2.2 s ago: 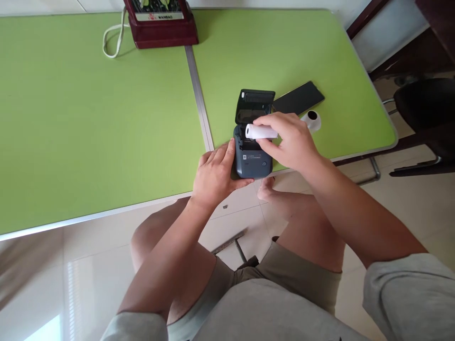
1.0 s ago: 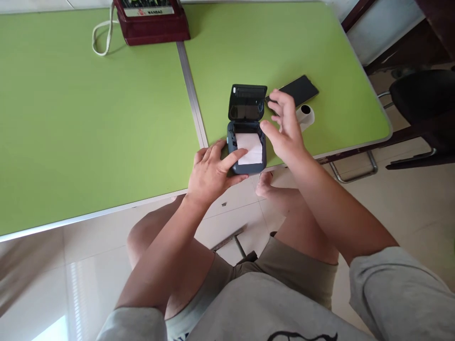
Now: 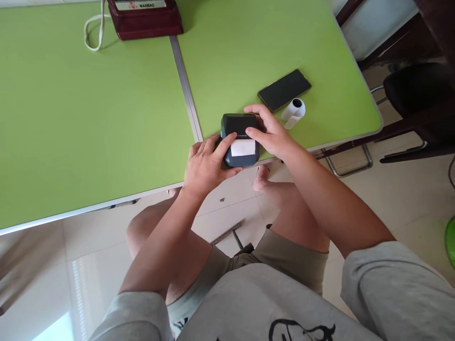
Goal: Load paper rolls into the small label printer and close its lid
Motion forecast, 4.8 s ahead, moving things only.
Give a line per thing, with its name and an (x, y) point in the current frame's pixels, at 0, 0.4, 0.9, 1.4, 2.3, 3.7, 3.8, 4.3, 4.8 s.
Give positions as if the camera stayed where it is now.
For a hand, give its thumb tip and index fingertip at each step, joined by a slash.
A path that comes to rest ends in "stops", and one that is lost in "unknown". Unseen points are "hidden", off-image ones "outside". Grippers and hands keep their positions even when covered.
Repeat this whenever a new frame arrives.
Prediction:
left hand: (240, 169)/(233, 135) (224, 159)/(209, 115) (153, 112)/(192, 95) (165, 106)/(185, 101) (194, 124)/(182, 121) (244, 166)/(223, 128) (244, 169)/(223, 129) (243, 169)/(227, 131) (239, 169)/(222, 133)
right hand: (243, 133)/(241, 112) (266, 118)/(255, 109) (268, 119)/(260, 115) (289, 103)/(276, 84) (288, 90)/(283, 104) (249, 115)/(257, 127) (249, 114)/(258, 126) (248, 117)/(258, 125) (247, 128)/(261, 121)

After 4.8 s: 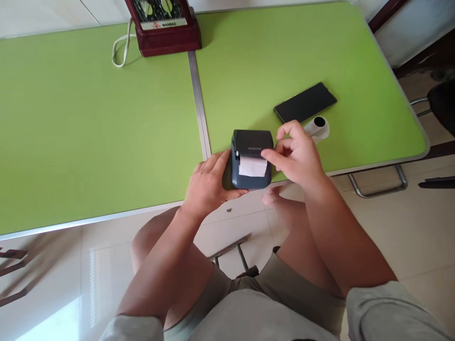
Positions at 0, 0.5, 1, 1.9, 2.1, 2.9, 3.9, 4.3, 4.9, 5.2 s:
white paper roll with narrow core: (252, 166) (252, 155) (309, 136) (349, 125) stops
white paper roll with wide black core: (317, 127) (317, 127) (317, 127) (317, 127) (314, 127) (289, 141) (250, 147) (249, 149) (252, 160) (255, 170)
left hand: (249, 191)/(234, 150) (250, 189)/(234, 151) (250, 190)/(235, 150) (251, 189)/(230, 149) (251, 189)/(232, 149) (251, 188)/(233, 149) (252, 190)/(235, 151) (252, 190)/(235, 148) (249, 190)/(251, 162) (248, 190)/(250, 159)
right hand: (260, 150)/(277, 142) (256, 151)/(253, 149) (300, 133)/(297, 122) (332, 126)/(348, 103) (300, 127)/(311, 114) (282, 145)/(285, 131) (256, 150)/(268, 150) (258, 150)/(267, 154) (285, 121)/(287, 104) (262, 149)/(267, 132)

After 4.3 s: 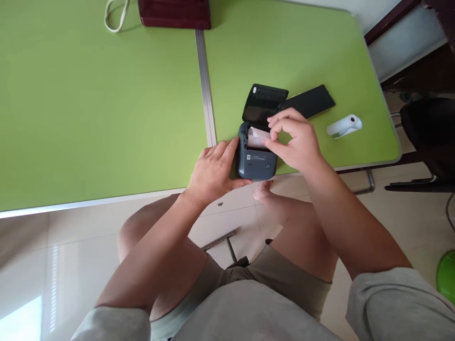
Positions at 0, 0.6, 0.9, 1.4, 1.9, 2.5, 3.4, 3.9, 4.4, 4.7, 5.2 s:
white paper roll with narrow core: (343, 126) (343, 126) (343, 126) (343, 126) (343, 126) (343, 126) (343, 126) (343, 126) (343, 126) (341, 127) (285, 132)
white paper roll with wide black core: (259, 137) (259, 150) (261, 160) (260, 159) (260, 159) (260, 159) (274, 130) (306, 129) (295, 127) stops
left hand: (255, 180)/(239, 138) (252, 180)/(255, 153) (250, 180)/(254, 149) (250, 180)/(238, 137) (252, 180)/(240, 142) stops
right hand: (265, 141)/(274, 144) (295, 113)/(298, 98) (270, 140)/(274, 123) (262, 140)/(264, 123) (273, 133)/(272, 119) (273, 140)/(278, 117) (279, 137)/(276, 118) (286, 133)/(298, 134) (329, 127)/(349, 105) (327, 132)/(346, 114) (291, 145)/(299, 120)

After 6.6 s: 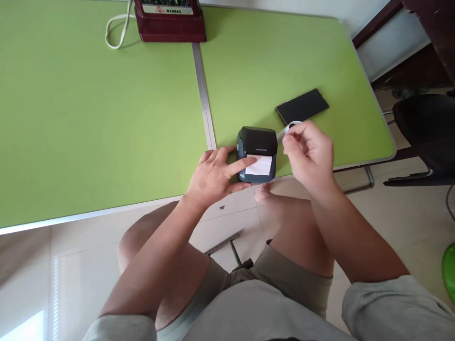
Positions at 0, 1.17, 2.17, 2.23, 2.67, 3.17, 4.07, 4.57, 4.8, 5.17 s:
white paper roll with narrow core: (259, 165) (256, 163) (258, 150) (257, 149) (264, 144) (334, 131) (325, 128) stops
white paper roll with wide black core: (290, 129) (290, 129) (290, 129) (290, 129) (290, 129) (290, 129) (294, 134) (264, 136) (257, 143) (259, 152)
left hand: (252, 184)/(254, 159) (254, 180)/(240, 143) (252, 182)/(238, 144) (251, 182)/(238, 144) (249, 185)/(236, 145) (251, 182)/(236, 143) (252, 182)/(238, 143) (252, 182)/(237, 144) (253, 181)/(237, 143) (249, 182)/(254, 157)

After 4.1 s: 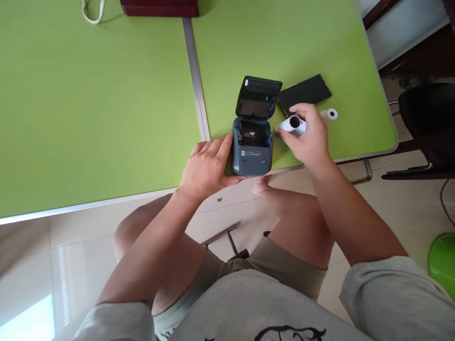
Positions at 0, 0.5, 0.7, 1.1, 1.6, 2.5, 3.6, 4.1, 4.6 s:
white paper roll with wide black core: (292, 124) (260, 126) (253, 134) (255, 144) (257, 156) (255, 154) (254, 141) (298, 114) (301, 120)
left hand: (247, 175)/(233, 134) (247, 175)/(232, 135) (248, 175)/(232, 134) (244, 175)/(250, 149) (244, 176)/(249, 153) (244, 172)/(232, 135) stops
right hand: (278, 131)/(287, 112) (257, 137)/(252, 122) (257, 136)/(255, 140) (265, 149)/(262, 149) (280, 123)/(281, 111) (271, 128)/(265, 119) (258, 130)/(253, 127) (288, 117)/(278, 100) (278, 128)/(289, 123)

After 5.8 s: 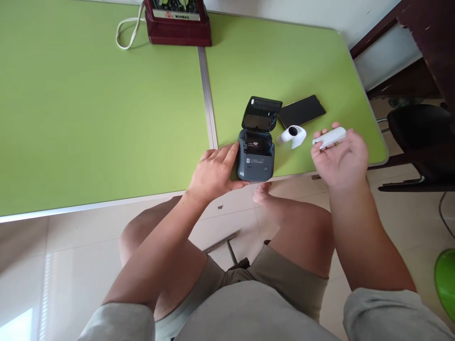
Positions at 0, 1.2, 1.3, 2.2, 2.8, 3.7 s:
white paper roll with narrow core: (329, 138) (258, 153) (259, 153) (259, 162) stops
left hand: (248, 182)/(238, 144) (247, 181)/(253, 154) (247, 182)/(253, 156) (246, 182)/(249, 148) (215, 154)/(215, 161) (246, 183)/(240, 145)
right hand: (336, 132)/(333, 126) (266, 154)/(264, 156) (273, 137)/(273, 126) (261, 144)/(284, 157) (283, 146)/(286, 155) (267, 149)/(277, 154)

